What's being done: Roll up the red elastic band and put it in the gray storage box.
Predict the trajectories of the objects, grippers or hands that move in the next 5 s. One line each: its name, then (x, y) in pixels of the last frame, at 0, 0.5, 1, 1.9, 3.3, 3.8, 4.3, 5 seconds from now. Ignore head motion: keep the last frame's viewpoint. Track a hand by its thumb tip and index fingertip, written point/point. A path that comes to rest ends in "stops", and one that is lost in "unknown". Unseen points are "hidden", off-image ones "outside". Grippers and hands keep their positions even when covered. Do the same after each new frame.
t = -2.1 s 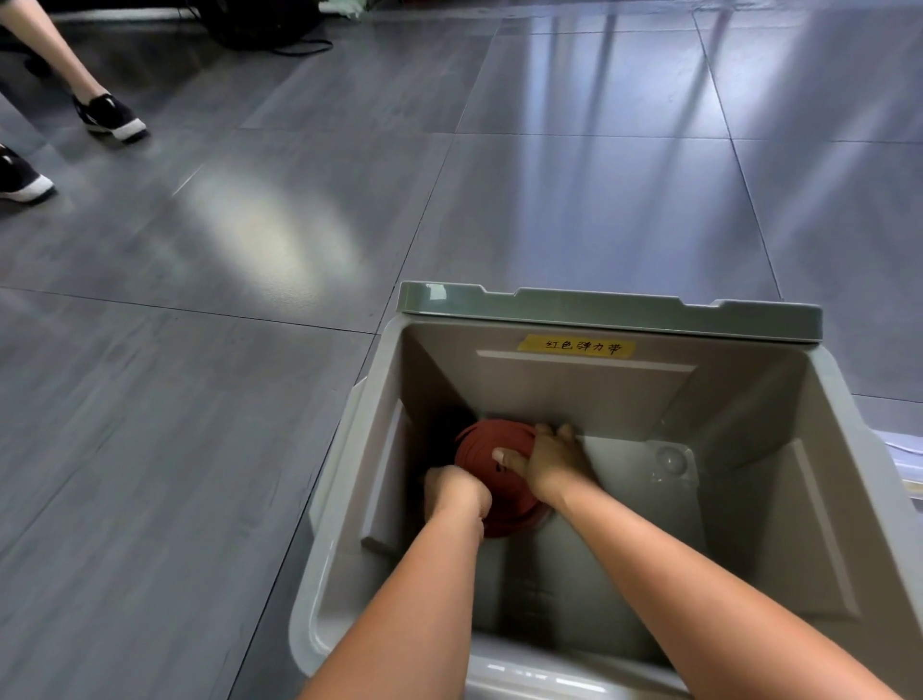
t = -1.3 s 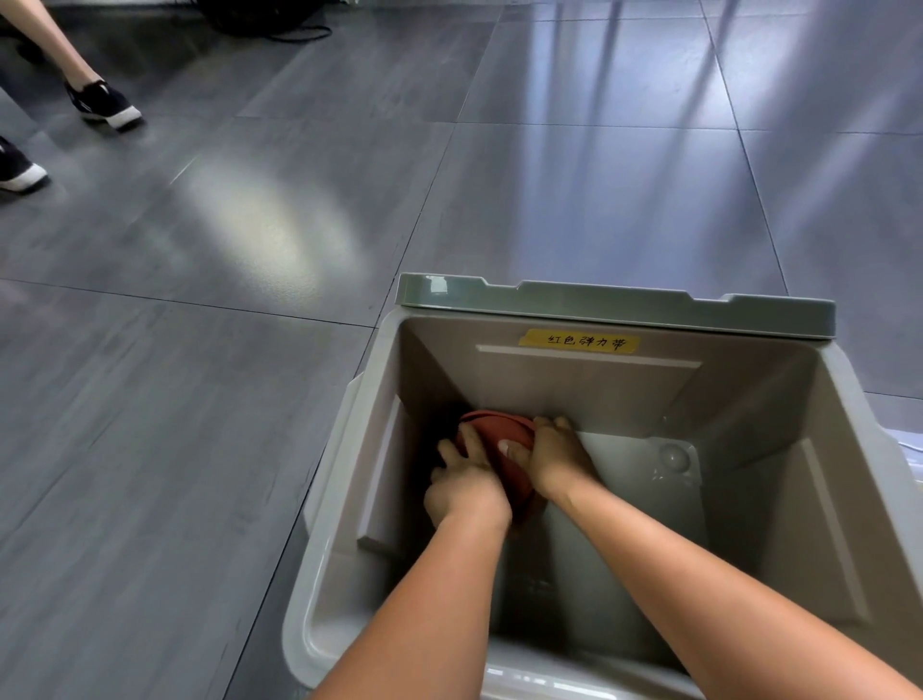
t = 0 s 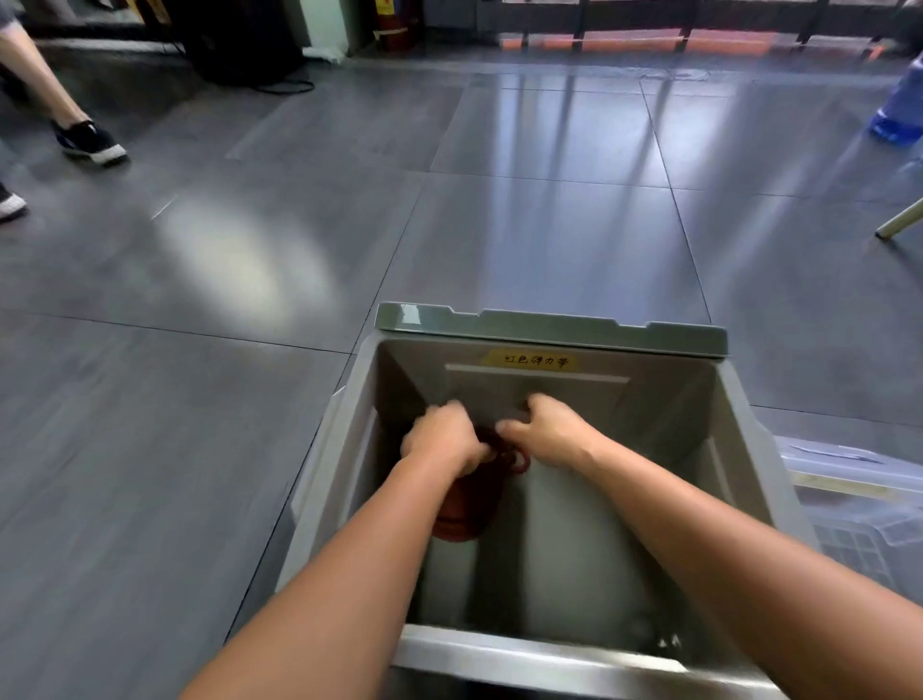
gray-green storage box lid: (551, 328) (540, 327) (555, 323) (557, 466) (540, 492) (536, 491) (526, 485) (624, 406)
left hand: (493, 449)/(457, 412) (384, 273)/(371, 285) (409, 284)/(411, 296) (318, 545)/(317, 474) (348, 436)/(346, 434) (361, 422)/(336, 419) (334, 426)/(307, 431) outside/(456, 559)
right hand: (496, 422)/(512, 417) (686, 291)/(697, 299) (717, 319)/(714, 334) (801, 538)/(863, 577) (756, 470)/(797, 484) (751, 456)/(806, 475) (742, 460)/(788, 465) outside

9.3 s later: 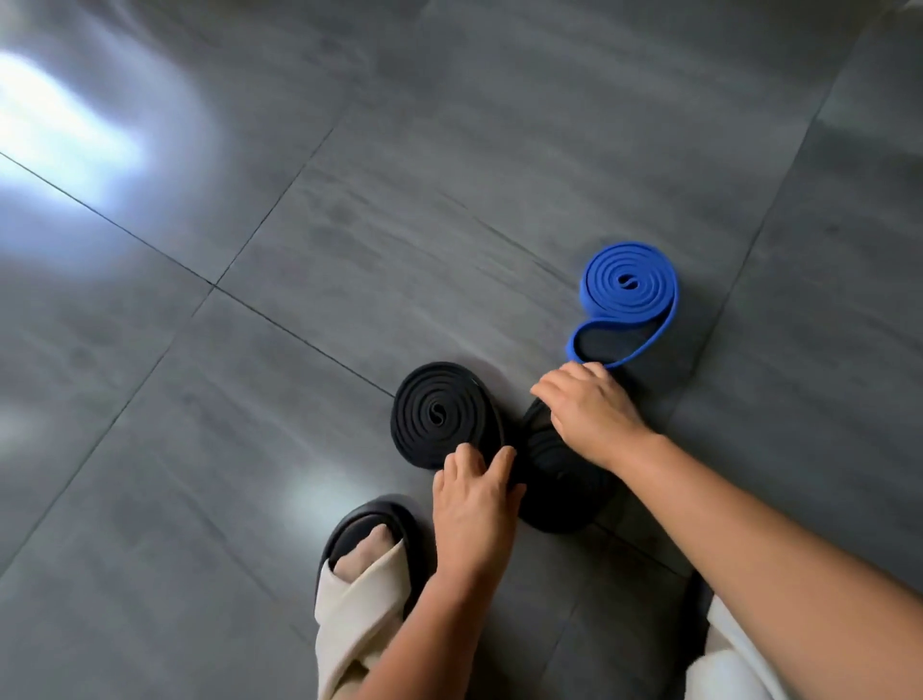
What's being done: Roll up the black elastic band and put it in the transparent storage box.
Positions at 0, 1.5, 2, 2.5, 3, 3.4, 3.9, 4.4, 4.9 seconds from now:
black rolled elastic band: (440, 414) (434, 423) (413, 418) (533, 464) (560, 474) stops
left hand: (526, 503)/(511, 464) (422, 405)/(409, 415) (400, 406)/(397, 418) (534, 456)/(565, 472) (563, 480)/(575, 505) (574, 471)/(514, 394) (578, 474)/(551, 418) (582, 476)/(536, 419) (533, 455)/(526, 456)
right hand: (557, 407)/(549, 415) (458, 417)/(481, 407) (440, 420)/(458, 397) (529, 418)/(516, 405) (550, 431)/(534, 416) (568, 401)/(544, 396) (552, 398)/(524, 374) (549, 410)/(557, 413) (562, 430)/(568, 411)

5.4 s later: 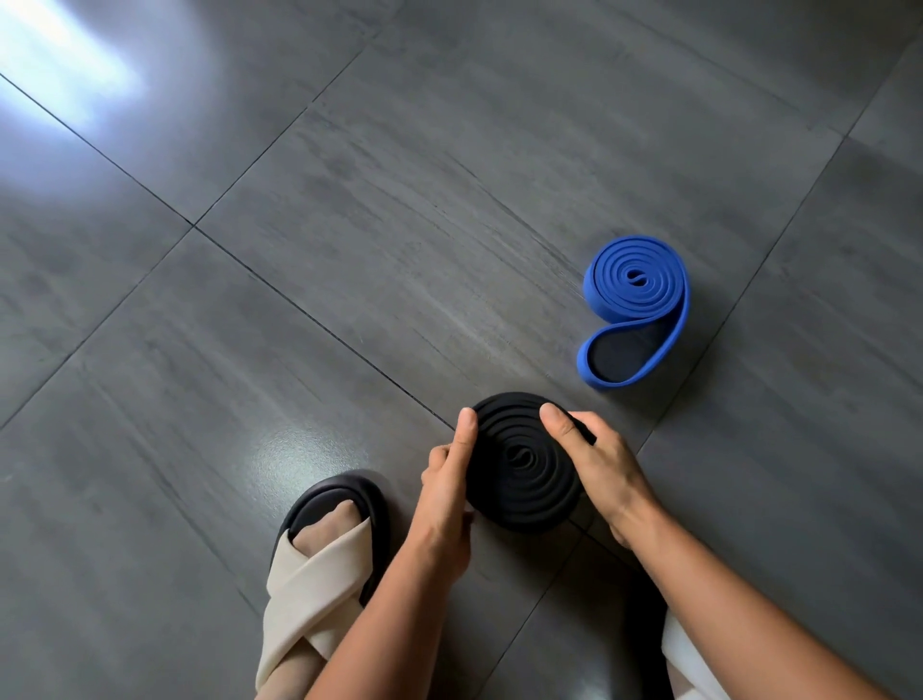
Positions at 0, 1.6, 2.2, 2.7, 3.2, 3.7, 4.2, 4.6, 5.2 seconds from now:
black rolled elastic band: (522, 459) hidden hidden hidden hidden outside outside outside outside

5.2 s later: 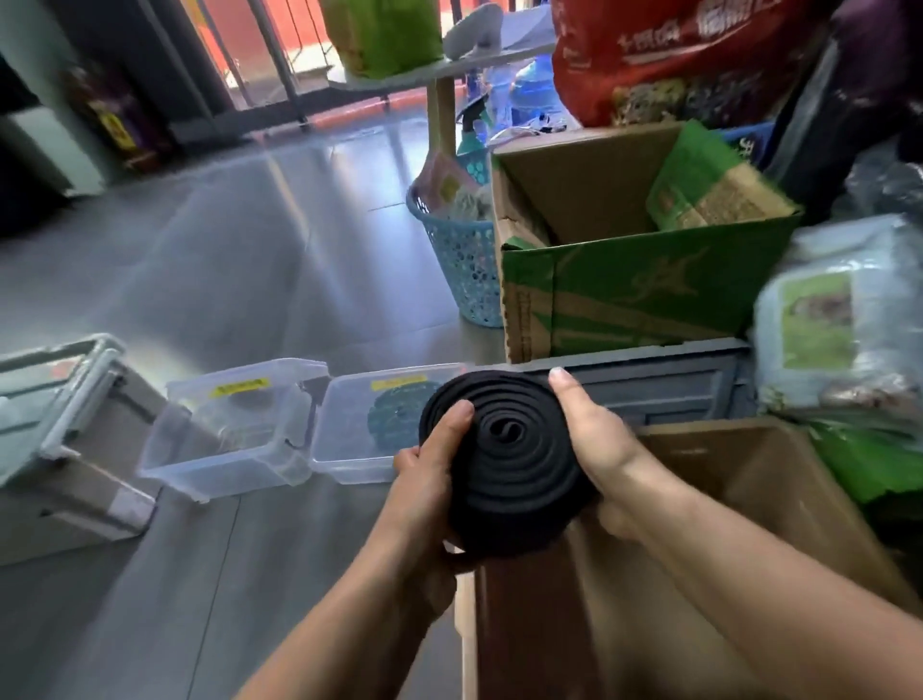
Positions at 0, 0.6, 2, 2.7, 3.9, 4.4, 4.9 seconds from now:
black rolled elastic band: (503, 445) (283, 403) (116, 395) (166, 402) (166, 412) stops
transparent box lid with handle: (245, 380) (245, 380) (245, 380) (245, 380) (241, 364) (240, 364) (222, 401)
left hand: (474, 400)/(474, 428) (322, 366)/(338, 391) (174, 382)/(195, 394) (221, 399)/(212, 416) (189, 376)/(195, 377) (175, 372)/(184, 370) (152, 419)/(145, 409)
right hand: (547, 363)/(503, 404) (404, 349)/(378, 388) (221, 365)/(215, 395) (245, 392)/(248, 407) (268, 358)/(287, 342) (275, 345)/(279, 357) (263, 405)/(281, 403)

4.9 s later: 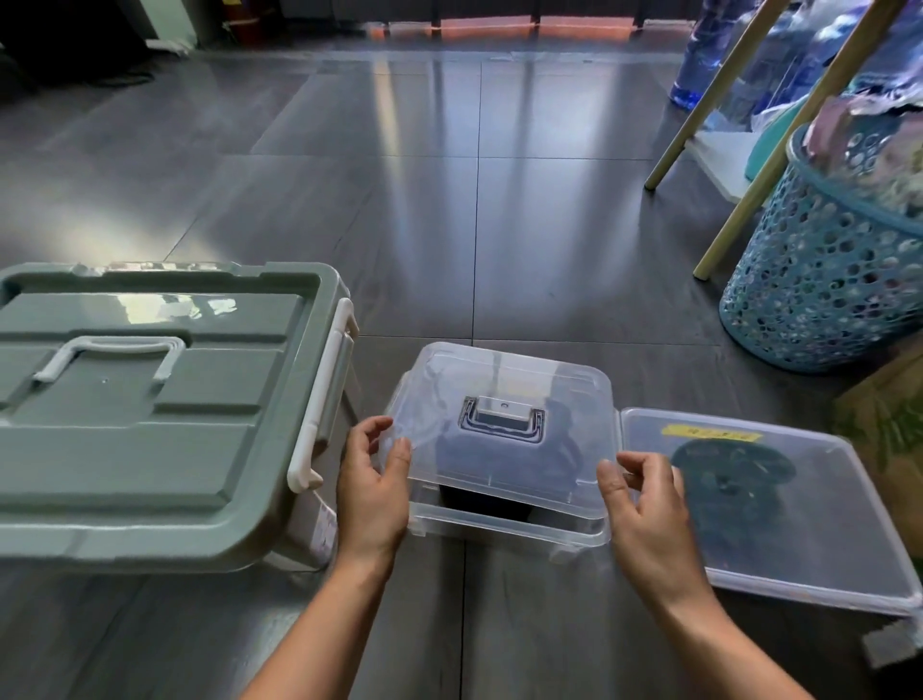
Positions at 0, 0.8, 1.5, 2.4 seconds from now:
transparent box lid with handle: (502, 426) (500, 446) (477, 442) (477, 444)
left hand: (404, 433)/(393, 414) (409, 391)/(410, 412) (409, 409)/(382, 392) (426, 409)/(368, 367)
right hand: (600, 461)/(609, 457) (600, 447)/(618, 440) (559, 417)/(547, 452) (552, 445)/(596, 418)

